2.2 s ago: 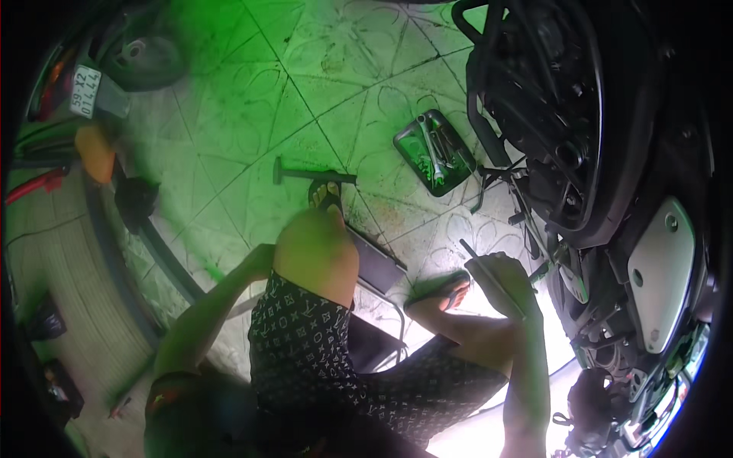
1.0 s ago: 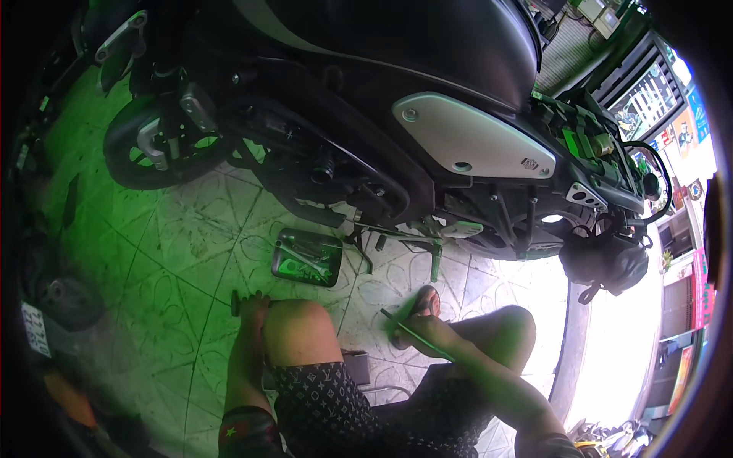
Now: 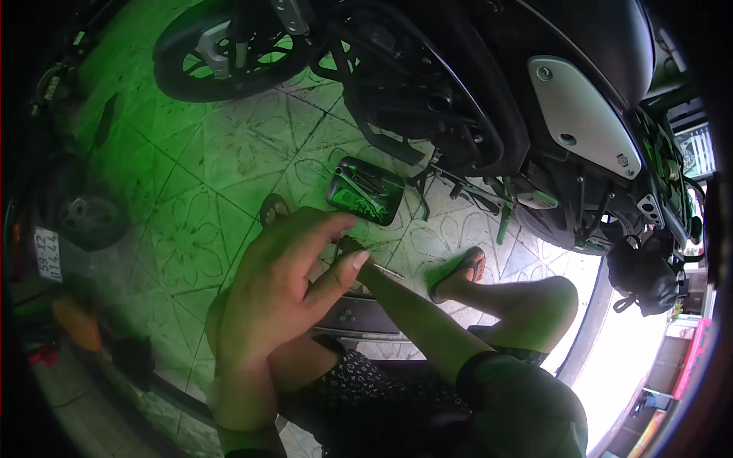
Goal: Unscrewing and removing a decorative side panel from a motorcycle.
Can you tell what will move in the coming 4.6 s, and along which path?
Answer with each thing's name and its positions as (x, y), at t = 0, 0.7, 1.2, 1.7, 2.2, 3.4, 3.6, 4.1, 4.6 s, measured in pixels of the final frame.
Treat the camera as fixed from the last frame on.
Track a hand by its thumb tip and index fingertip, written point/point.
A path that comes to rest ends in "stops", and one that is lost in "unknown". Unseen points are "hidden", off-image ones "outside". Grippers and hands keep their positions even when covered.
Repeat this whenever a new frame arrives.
blue T-handle hex key: hidden hidden (373, 233) (494, 208) (507, 162) (479, 113) (494, 115) (478, 112) (483, 109)
long thin metal rod: (378, 267) (375, 246) stops
left hand: (353, 258)/(343, 223) (308, 289)/(280, 228) (381, 286)/(367, 235) (509, 241)/(510, 196) (522, 179)/(510, 144) (480, 101)/(459, 100) (511, 155)/(484, 112) (496, 86)/(466, 103) (504, 105)/(480, 121)
right hand: (340, 250)/(341, 243) (374, 208)/(375, 202) (382, 238)/(386, 233) (512, 164)/(480, 164) (532, 129)/(503, 116) (507, 83)/(477, 78) (504, 75)/(482, 77) (505, 71)/(479, 78) (501, 73)/(474, 74)

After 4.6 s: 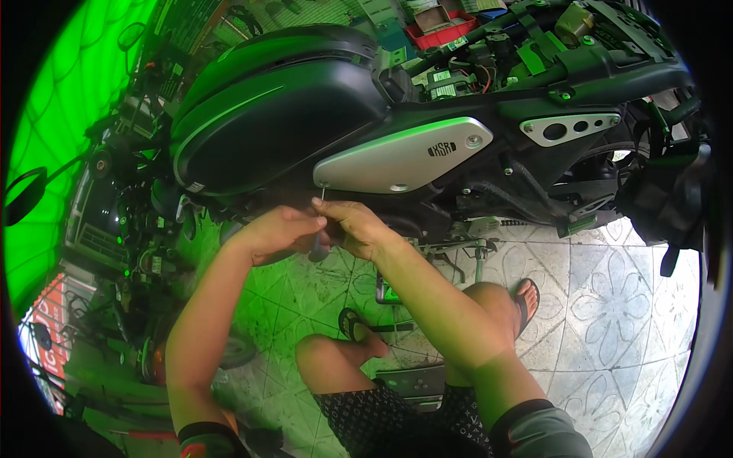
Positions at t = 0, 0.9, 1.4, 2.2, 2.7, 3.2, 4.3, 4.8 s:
blue T-handle hex key: (320, 231) (316, 237) (321, 235) (351, 217) (381, 213) (398, 206) (452, 203) (460, 196)
left hand: (323, 221)/(324, 238) (327, 225)/(324, 241) (324, 224)/(327, 239) (328, 187)/(317, 185) (325, 188)/(312, 189) (400, 297)/(401, 301) (471, 214)/(456, 194) (483, 206)/(474, 197)
right hand: (319, 197)/(309, 213) (316, 195)/(312, 214) (315, 199)/(314, 213) (357, 220)/(363, 228) (384, 218)/(389, 225) (399, 211)/(402, 219) (469, 151)/(453, 152) (472, 151)/(451, 151)

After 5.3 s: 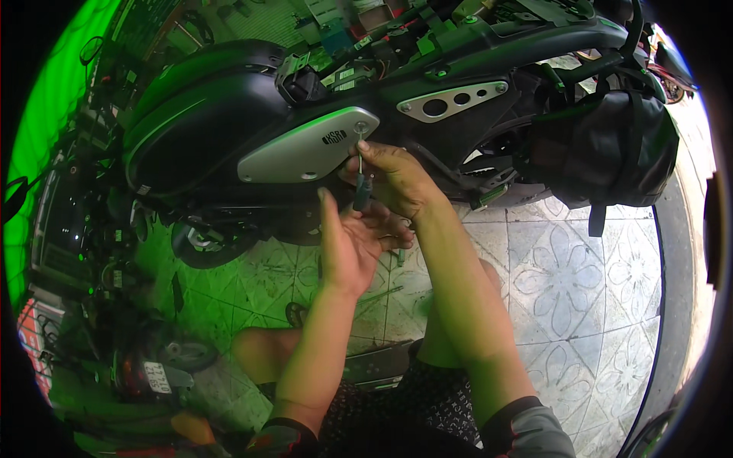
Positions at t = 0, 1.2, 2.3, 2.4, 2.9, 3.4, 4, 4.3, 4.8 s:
blue T-handle hex key: (361, 179) (357, 180) (354, 184) (357, 187) (353, 187) (345, 189) (357, 192) (359, 203) (325, 264)
left hand: (323, 191)/(374, 206) (338, 200)/(349, 207) (365, 157)/(366, 184) (362, 161)/(358, 188) (366, 159)/(367, 188) (359, 166)/(362, 197) (364, 169)/(374, 194) (369, 178)/(375, 206) (335, 257)/(341, 276)
right hand: (360, 143)/(350, 153) (361, 147)/(350, 159) (361, 142)/(347, 159) (358, 142)/(344, 157) (368, 138)/(341, 156) (363, 137)/(356, 146) (369, 138)/(369, 131) (367, 141)/(369, 136) (369, 136)/(377, 128)

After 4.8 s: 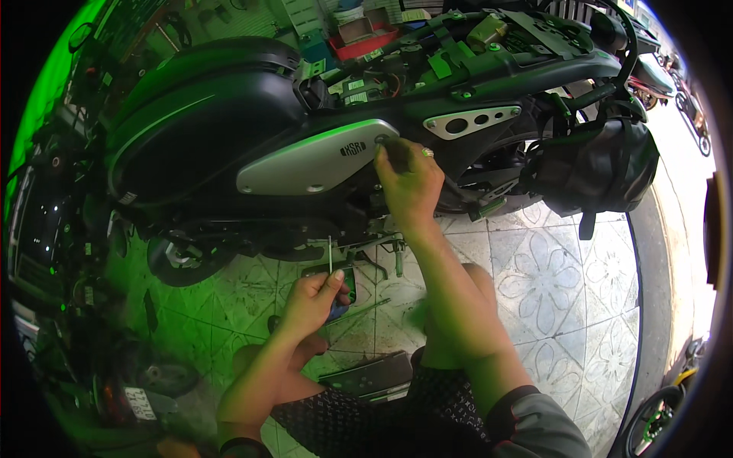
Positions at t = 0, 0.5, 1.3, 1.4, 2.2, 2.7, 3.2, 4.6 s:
blue T-handle hex key: (332, 281) (312, 304) (268, 318) (256, 320) (216, 320) (254, 291) (252, 292) (226, 185)
left hand: (344, 273)/(347, 292) (317, 305)/(321, 318) (270, 321)/(285, 330) (257, 323)/(275, 332) (208, 310)/(228, 317) (258, 294)/(273, 304) (257, 295)/(272, 305) (230, 193)/(241, 184)
right hand: (384, 150)/(393, 142) (396, 135)/(414, 135) (399, 127)/(404, 142) (384, 164)/(387, 179) (363, 292)/(363, 289) (325, 166)/(314, 128) (330, 166)/(337, 124) (399, 137)/(419, 123)

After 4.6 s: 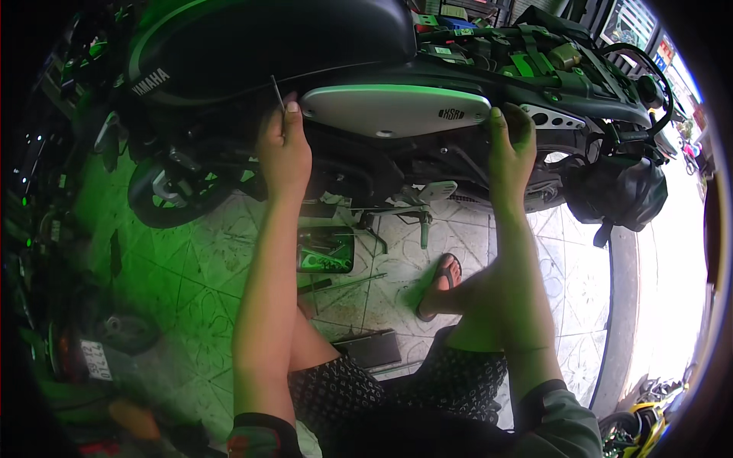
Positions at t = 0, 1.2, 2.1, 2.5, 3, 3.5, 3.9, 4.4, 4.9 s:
silver XSR side panel: (394, 110) (408, 134) (411, 133) (403, 134) (395, 138) (405, 141) (404, 137) (396, 140) (395, 141)
blue T-handle hex key: (281, 101) (277, 177) (295, 205) (285, 190) (288, 196) (308, 212) (295, 195) stops
left hand: (287, 109)/(294, 106) (294, 164)/(301, 171) (316, 189)/(315, 193) (309, 175)/(310, 184) (316, 177)/(319, 178) (330, 193)/(330, 201) (313, 181)/(320, 193) (273, 171)/(299, 178) (274, 173)/(302, 177)
right hand: (495, 109)/(507, 103) (472, 147)/(492, 129) (492, 140)/(497, 127) (493, 142)/(495, 128) (510, 139)/(497, 121) (506, 138)/(496, 119) (503, 136)/(494, 119) (496, 138)/(494, 123) (495, 139)/(493, 124)

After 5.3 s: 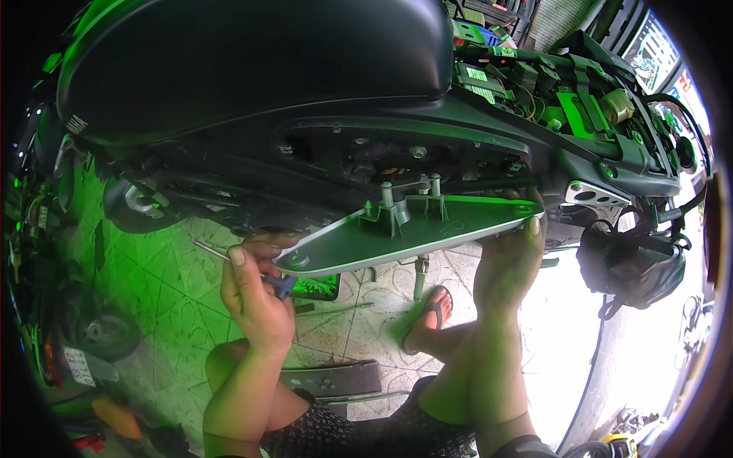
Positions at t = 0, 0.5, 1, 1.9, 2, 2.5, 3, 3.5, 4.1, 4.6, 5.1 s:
silver XSR side panel: (407, 235) (410, 228) (415, 229) (412, 236) (411, 235) (415, 227) (414, 230) (412, 228) (397, 222) (393, 234) (389, 230)
blue T-handle hex key: (258, 273) (259, 269) (258, 273) (253, 284) (253, 280) (255, 270) (256, 270) (251, 271) (264, 217) (304, 234) (314, 235)
left hand: (233, 252)/(267, 251) (233, 244)/(269, 247) (230, 248)/(266, 248) (221, 266)/(263, 264) (221, 262)/(263, 261) (218, 245)/(257, 247) (218, 244)/(258, 243) (208, 248)/(252, 229) (267, 226)/(302, 215) (351, 269)/(331, 250) (358, 285)/(335, 258)
right hand: (536, 220)/(530, 189) (527, 217)/(526, 190) (531, 217)/(526, 189) (534, 219)/(528, 190) (530, 217)/(528, 190) (512, 214)/(524, 190) (520, 216)/(526, 194) (527, 214)/(517, 190) (511, 208)/(533, 188) (447, 249)/(445, 152) (460, 268)/(421, 154)

